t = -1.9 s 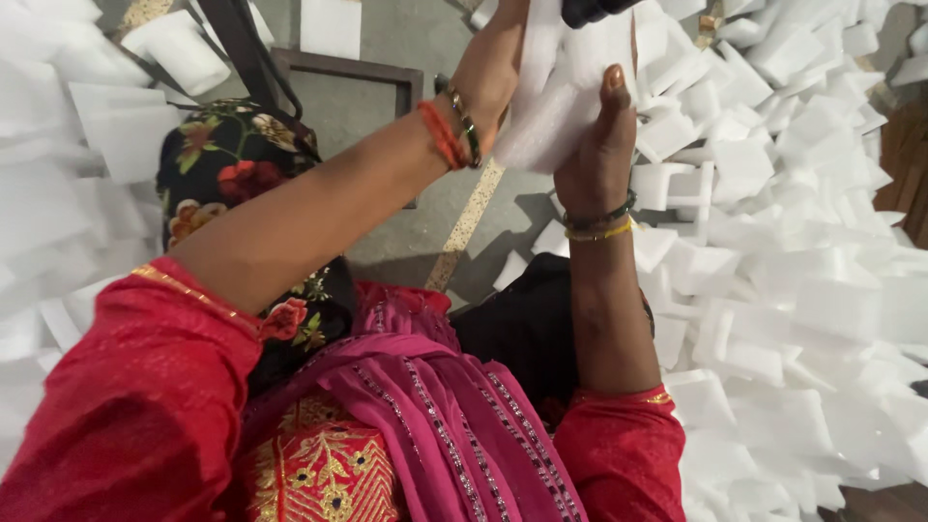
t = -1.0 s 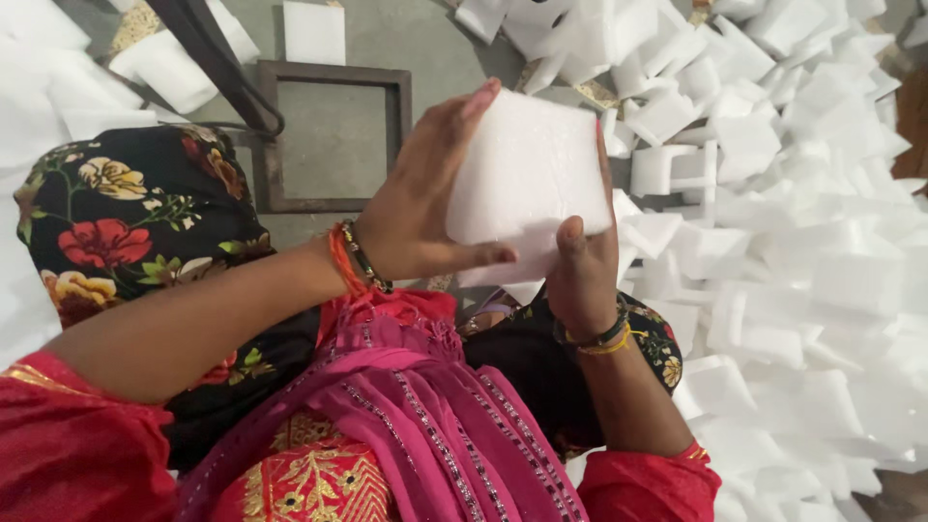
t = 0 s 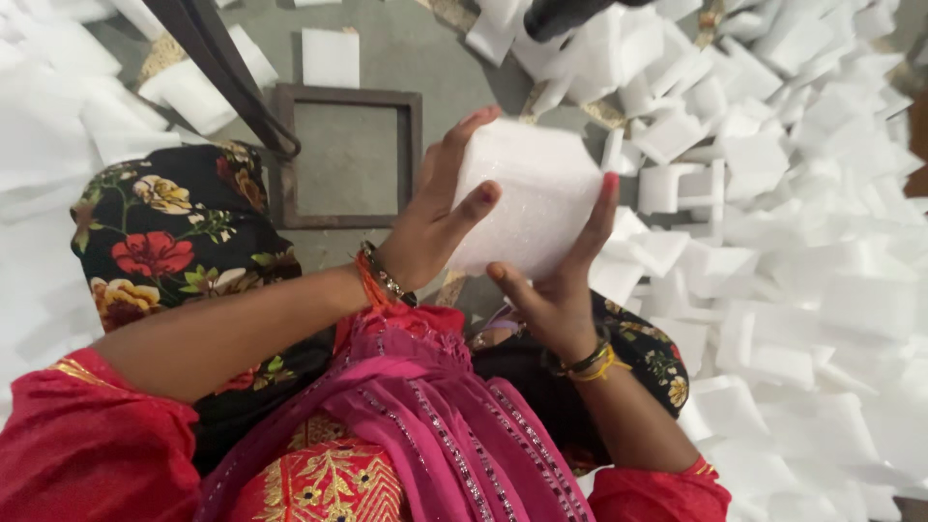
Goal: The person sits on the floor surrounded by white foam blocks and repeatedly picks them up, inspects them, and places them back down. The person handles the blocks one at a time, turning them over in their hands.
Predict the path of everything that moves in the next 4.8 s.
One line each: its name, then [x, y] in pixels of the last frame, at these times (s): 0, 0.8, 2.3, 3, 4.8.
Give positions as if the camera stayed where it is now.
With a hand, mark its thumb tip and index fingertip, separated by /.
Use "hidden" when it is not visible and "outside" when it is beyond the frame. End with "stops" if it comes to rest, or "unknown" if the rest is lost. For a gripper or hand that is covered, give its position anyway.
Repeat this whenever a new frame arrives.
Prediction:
white foam corner block: [522, 199] outside [540, 170] [537, 167] outside
left hand: [495, 192]/[487, 115] outside [559, 258]/[484, 132] [555, 250]/[473, 130] [504, 255]/[506, 255]
right hand: [490, 266]/[619, 181] [566, 37]/outside [472, 241]/[591, 185] [463, 240]/[575, 189] outside

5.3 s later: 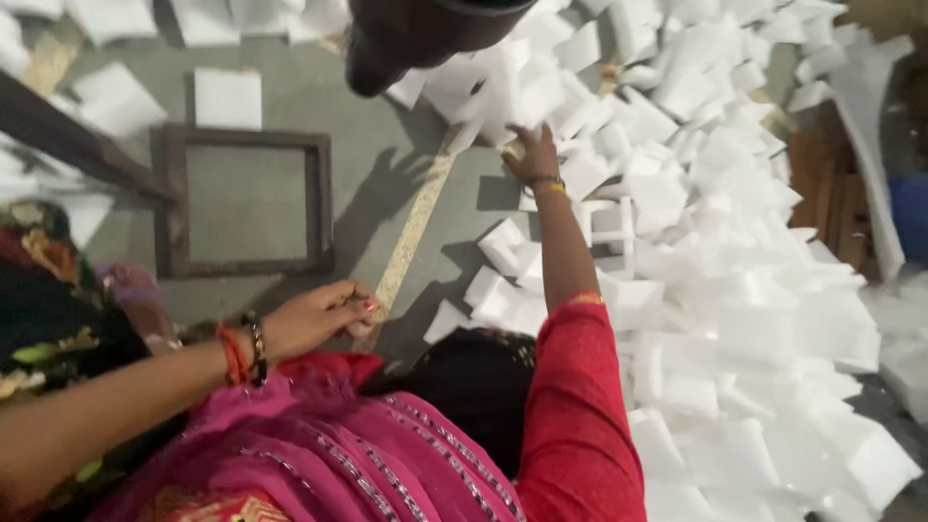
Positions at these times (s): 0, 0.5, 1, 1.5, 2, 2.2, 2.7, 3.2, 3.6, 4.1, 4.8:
white L-shaped foam piece: hidden [473, 129] [390, 236] [399, 271] [411, 288] [370, 306] [319, 382] [333, 291] [360, 299] [412, 283] [387, 291]
flat white foam square: hidden hidden hidden [33, 185] [175, 273] [198, 277] [292, 268] [272, 228] [304, 243] [337, 258] [322, 266]
white L-shaped foam piece: hidden hidden [355, 239] [377, 266] [373, 265] [342, 283] [331, 344] stops
left hand: [365, 309]/[373, 314] [338, 419]/[352, 384] [223, 352]/[228, 326] [82, 226]/[68, 169] [171, 286]/[168, 264] [195, 294]/[199, 272] [266, 306]/[297, 253] [272, 224]/[357, 232] [290, 228]/[381, 255] [315, 269]/[354, 216] [321, 300]/[328, 198]
right hand: [501, 154]/[509, 119] [467, 166]/[483, 141] [367, 297]/[354, 286] [405, 263]/[436, 232] [403, 296]/[390, 266] [370, 323]/[353, 306] [377, 337]/[369, 300] [343, 371]/[338, 320] [361, 348]/[413, 301] [381, 325]/[469, 276] [362, 335]/[458, 264]

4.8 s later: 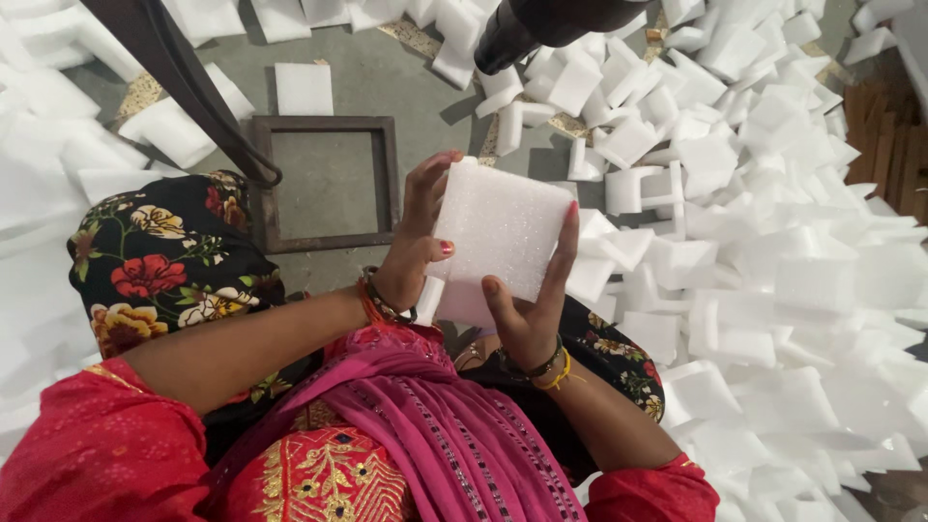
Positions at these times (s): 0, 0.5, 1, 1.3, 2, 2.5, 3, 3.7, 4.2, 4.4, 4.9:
white L-shaped foam piece: [508, 239] [491, 154] [509, 135] [485, 225] [498, 185] [506, 201] [493, 202] [509, 82] [491, 123] [484, 181] [483, 166]
flat white foam square: [447, 218] [456, 114] [470, 84] [444, 182] [459, 157] [472, 188] [471, 168] [466, 72] [458, 121] [458, 173] [458, 160]
left hand: [447, 250]/[451, 153] [407, 81]/[468, 69] [437, 64]/[461, 14] [437, 199]/[435, 129] [491, 245]/[451, 87] [486, 220]/[480, 135] [449, 194]/[470, 136] [413, 1]/[464, 5] [428, 67]/[442, 106] [433, 145]/[453, 109] [494, 197]/[454, 126]
right hand: [486, 281]/[572, 212] [508, 152]/[522, 102] [523, 131]/[547, 76] [483, 231]/[542, 158] [508, 243]/[562, 144] [475, 261]/[575, 166] [477, 244]/[558, 167] [499, 91]/[527, 39] [509, 134]/[537, 87] [495, 190]/[540, 153] [491, 209]/[530, 167]

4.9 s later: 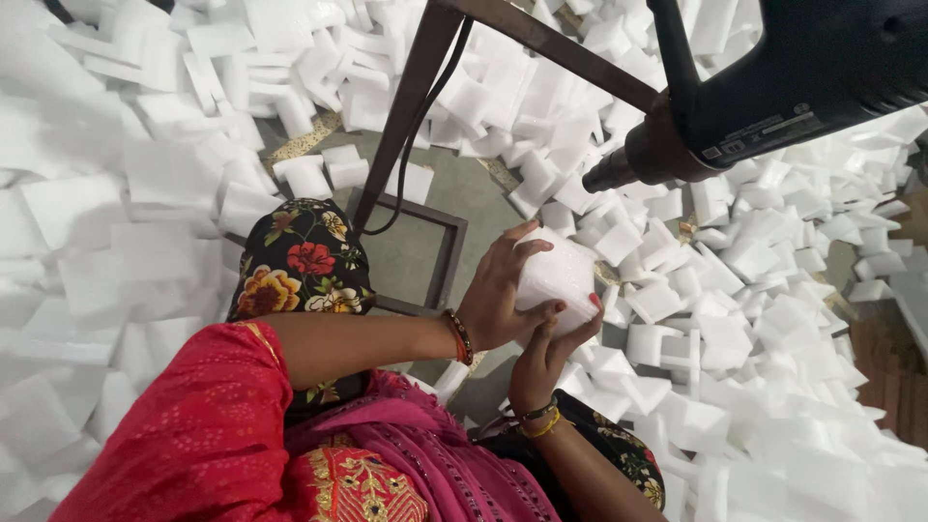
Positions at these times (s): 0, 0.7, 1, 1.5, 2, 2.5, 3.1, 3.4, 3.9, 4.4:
white L-shaped foam piece: [555, 278] [549, 293] [561, 299] [560, 245] [546, 277] [545, 319] [554, 329] [552, 338] [538, 349] [536, 351]
flat white foam square: [536, 268] [528, 276] [541, 263] [532, 207] [523, 241] [530, 293] [543, 307] stops
left hand: [563, 305]/[545, 242] [543, 234]/[570, 260] [544, 295]/[559, 237] [539, 219]/[528, 195] [526, 255]/[524, 225] [533, 306]/[556, 285] [551, 336]/[584, 284] [535, 329]/[577, 290] [543, 325]/[567, 292] [539, 337]/[566, 294]
right hand: [551, 315]/[589, 291] [578, 303]/[600, 287] [587, 302]/[614, 294] [611, 236]/[591, 227] [566, 286]/[574, 254] [554, 341]/[584, 296] [568, 349]/[600, 297] [561, 368]/[600, 297] [539, 406]/[604, 296] [556, 405]/[599, 293]

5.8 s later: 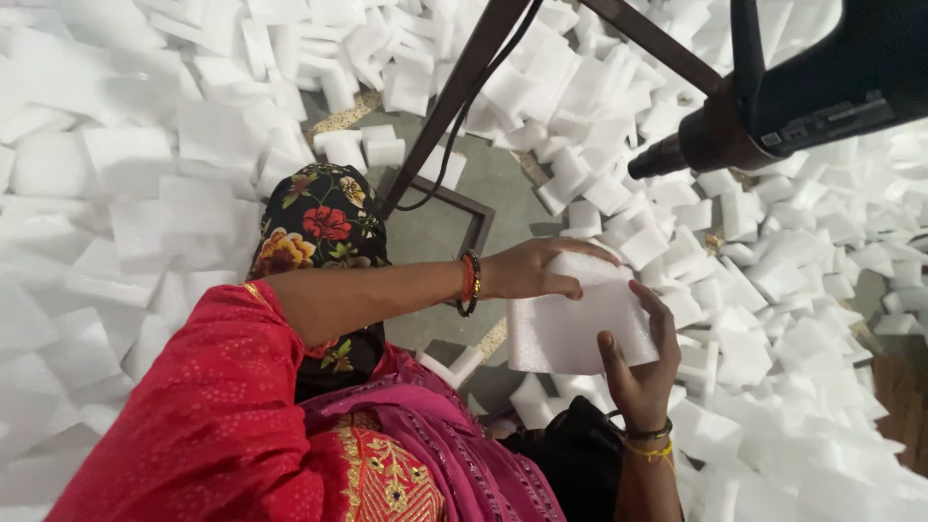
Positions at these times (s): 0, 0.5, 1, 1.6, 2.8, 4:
white L-shaped foam piece: [580, 315] [618, 311] hidden hidden hidden hidden
flat white foam square: [586, 270] [622, 280] hidden hidden hidden hidden
white L-shaped foam piece: [452, 368] [452, 368] [452, 368] [527, 344] [632, 494] [831, 413]
flat white foam square: hidden hidden hidden hidden [494, 360] [595, 339]
left hand: [577, 296]/[613, 263] [601, 276]/[606, 219] [275, 136]/[262, 134] [267, 220]/[241, 182] [483, 397]/[508, 313] [622, 324]/[639, 299]
right hand: [598, 331]/[634, 286] [652, 323]/[673, 299] [721, 390]/[716, 384] [511, 358]/[519, 347] [517, 394]/[611, 362] [614, 389]/[709, 397]

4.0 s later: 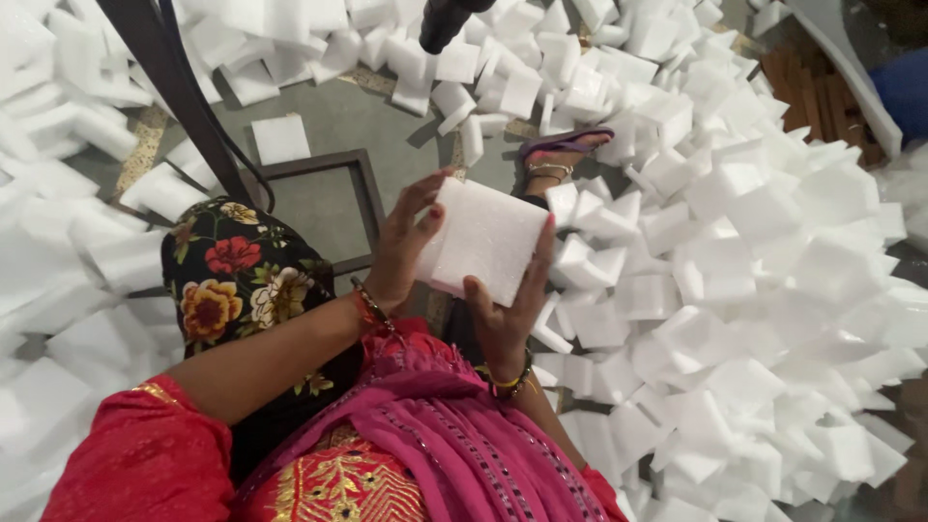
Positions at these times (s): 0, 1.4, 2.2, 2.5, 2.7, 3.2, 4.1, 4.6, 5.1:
white L-shaped foam piece: [486, 241] [470, 138] [415, 258] [432, 285] [418, 271] [432, 255] [440, 170] [450, 66] [387, 251]
flat white foam square: [432, 239] [436, 106] [431, 233] [453, 257] [444, 232] [454, 222] [413, 175] [420, 71] [372, 264]
left hand: [443, 210]/[449, 175] [405, 70]/[412, 63] [468, 282]/[432, 179] [476, 313]/[459, 188] [473, 281]/[446, 170] [468, 257]/[442, 162] [375, 125]/[430, 136] outside/[437, 20] [337, 242]/[373, 210]
right hand: [464, 278]/[553, 225] [494, 133]/[508, 87] [466, 272]/[508, 210] [514, 293]/[520, 222] [465, 310]/[530, 228] [454, 288]/[551, 224] [453, 181]/[492, 134] [457, 80]/[477, 32] [402, 292]/[441, 241]

